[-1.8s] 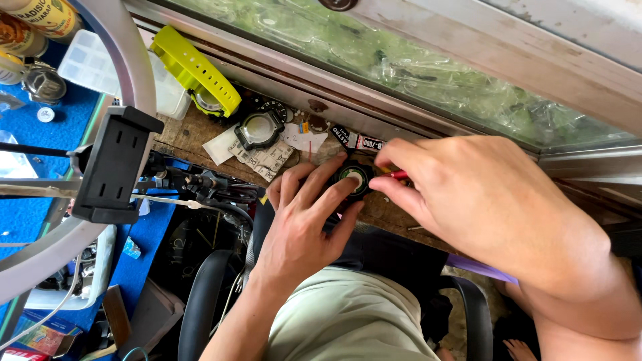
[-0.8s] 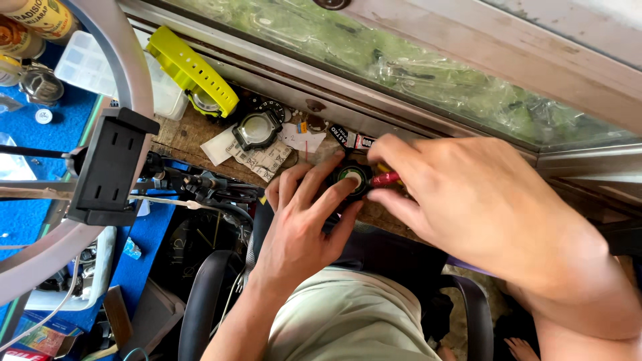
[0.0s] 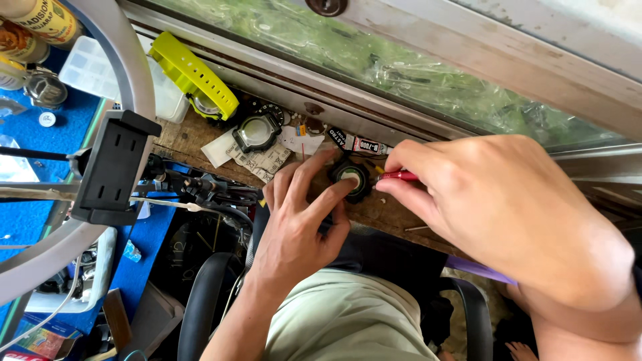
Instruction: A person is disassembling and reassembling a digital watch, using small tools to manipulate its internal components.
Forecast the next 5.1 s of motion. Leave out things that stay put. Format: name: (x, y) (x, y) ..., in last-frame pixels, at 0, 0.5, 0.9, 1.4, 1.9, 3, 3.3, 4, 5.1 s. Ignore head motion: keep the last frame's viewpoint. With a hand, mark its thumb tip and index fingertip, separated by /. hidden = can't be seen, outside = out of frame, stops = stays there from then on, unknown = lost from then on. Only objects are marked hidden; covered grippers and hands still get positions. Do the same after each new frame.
red precision screwdriver: (399, 176) (388, 180) (387, 179) (382, 182) (391, 175) (394, 168) (391, 170) stops
left hand: (335, 207)/(355, 184) (334, 204)/(356, 183) (334, 203)/(355, 184) (335, 203)/(355, 182) (332, 204)/(355, 183) (358, 206)/(356, 183) stops
right hand: (387, 185)/(421, 180) (376, 189)/(410, 187) (375, 188)/(409, 188) (367, 199)/(381, 165) (370, 184)/(409, 180) (380, 176)/(402, 163) (378, 177)/(400, 166) (381, 177)/(402, 169) (379, 181)/(413, 176)

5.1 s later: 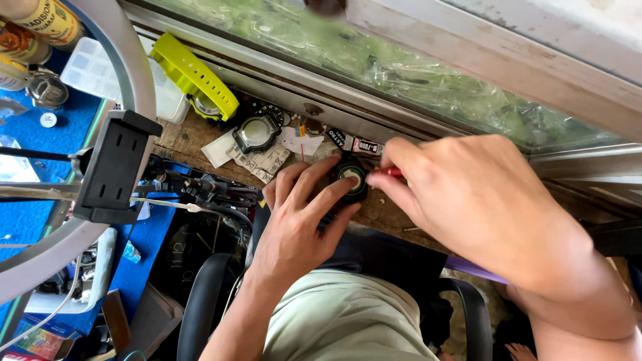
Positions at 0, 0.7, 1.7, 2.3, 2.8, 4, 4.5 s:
black watch case: (350, 180) (344, 164) (361, 185) (357, 180) (357, 183) (355, 192) (358, 194)
red precision screwdriver: (391, 172) (426, 154) (429, 166) (478, 190) (469, 184) (483, 197) (483, 197)
left hand: (357, 204)/(356, 182) (342, 160)/(341, 154) (363, 203)/(363, 179) (357, 204)/(359, 184) (356, 207)/(359, 189) (355, 220)/(342, 188) (369, 218)/(361, 182)
right hand: (378, 180)/(411, 176) (395, 160)/(422, 149) (424, 172)/(414, 152) (481, 203)/(481, 186) (467, 191)/(462, 183) (392, 199)/(384, 195) (394, 198)/(388, 194)

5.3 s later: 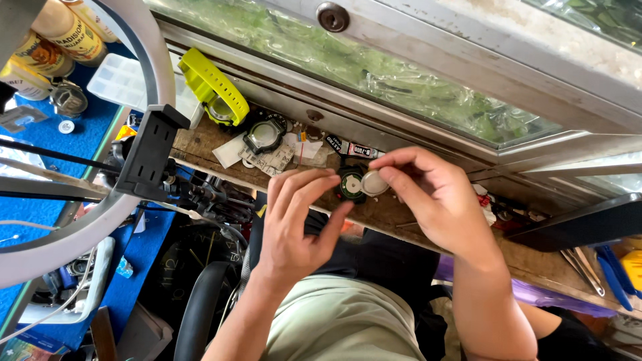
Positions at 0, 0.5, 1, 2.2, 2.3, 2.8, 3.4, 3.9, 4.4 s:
round silver watch case back: (374, 183) (355, 188) (352, 191) (356, 187) (357, 186) (357, 185) (356, 184) (351, 183) (349, 183)
left hand: (354, 202)/(339, 179) (339, 195)/(339, 176) (340, 197)/(342, 183) (351, 200)/(356, 187) (353, 199)/(359, 187) (357, 200)/(359, 191) (365, 202)/(361, 187) (356, 199)/(354, 187) (354, 198)/(353, 188)
right hand: (385, 172)/(375, 165) (352, 180)/(345, 181) (349, 182)/(345, 181) (368, 192)/(365, 189) (369, 191)/(365, 186) (368, 195)/(366, 184) (377, 194)/(370, 180) (385, 193)/(384, 185) (383, 194)/(385, 189)

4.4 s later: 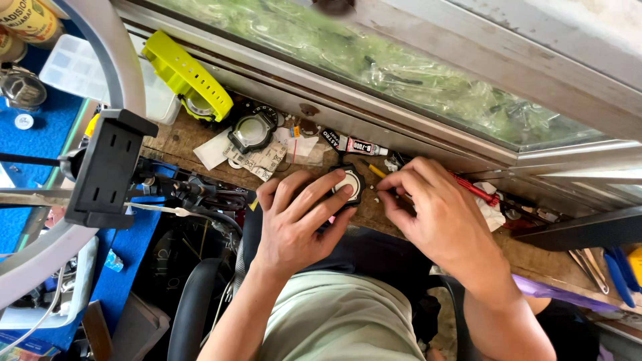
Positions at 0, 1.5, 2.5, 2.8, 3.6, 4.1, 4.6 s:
red precision screwdriver: (475, 190) (475, 190) (475, 190) (472, 189) (465, 188) (488, 192) (405, 177)
right hand: (384, 196)/(386, 191) (365, 198)/(359, 193) (364, 203)/(357, 193) (399, 186)/(392, 174) (464, 200)/(475, 182) (492, 191)/(496, 183) (416, 172)/(405, 170)

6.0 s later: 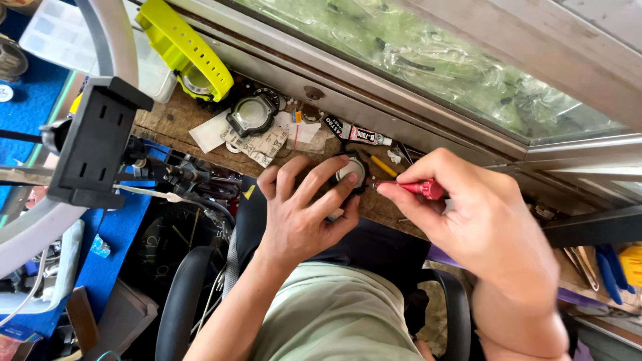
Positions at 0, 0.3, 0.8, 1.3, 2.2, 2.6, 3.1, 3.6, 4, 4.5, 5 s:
red precision screwdriver: (417, 188) (385, 192) (386, 189) (380, 193) (378, 191) (377, 192) (377, 191) (415, 148) (417, 165) (406, 162) (405, 151)
left hand: (354, 190)/(354, 180) (354, 191)/(353, 181) (351, 191)/(351, 182) (352, 191)/(350, 184) (350, 191)/(349, 184) (350, 193)/(350, 184) (350, 192)/(349, 184) (356, 193)/(347, 184) (352, 204)/(357, 176) stops
right hand: (387, 194)/(409, 187) (389, 203)/(391, 193) (366, 194)/(418, 204) (367, 197)/(412, 207) (362, 201)/(412, 209) (369, 198)/(401, 201) (370, 199)/(405, 204) (442, 175)/(413, 130) (399, 195)/(393, 178) (387, 187)/(392, 178) (384, 185)/(389, 176)

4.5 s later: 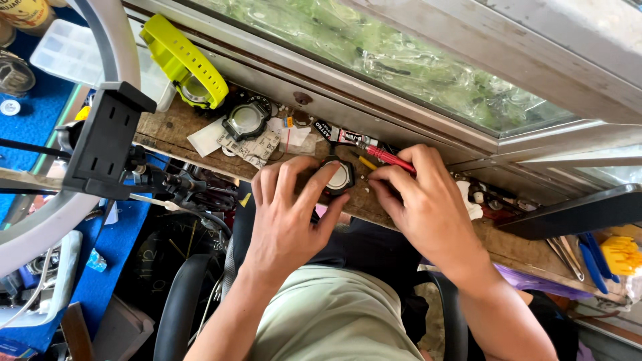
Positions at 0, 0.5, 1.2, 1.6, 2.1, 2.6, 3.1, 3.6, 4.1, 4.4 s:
red precision screwdriver: (389, 158) (389, 148) (369, 158) (369, 159) (373, 159) (403, 161) (405, 168) (397, 167) (394, 168) (391, 178)
left hand: (345, 194)/(337, 167) (342, 196)/(341, 176) (343, 194)/(337, 178) stops
right hand: (374, 184)/(378, 176) (371, 182)/(374, 173) (355, 178)/(355, 174) (356, 182)/(354, 176) (362, 184)/(355, 176) (409, 175)/(419, 147) (411, 158)/(404, 161) (402, 157)/(396, 162) (398, 161)/(394, 164) (389, 181)/(385, 175)

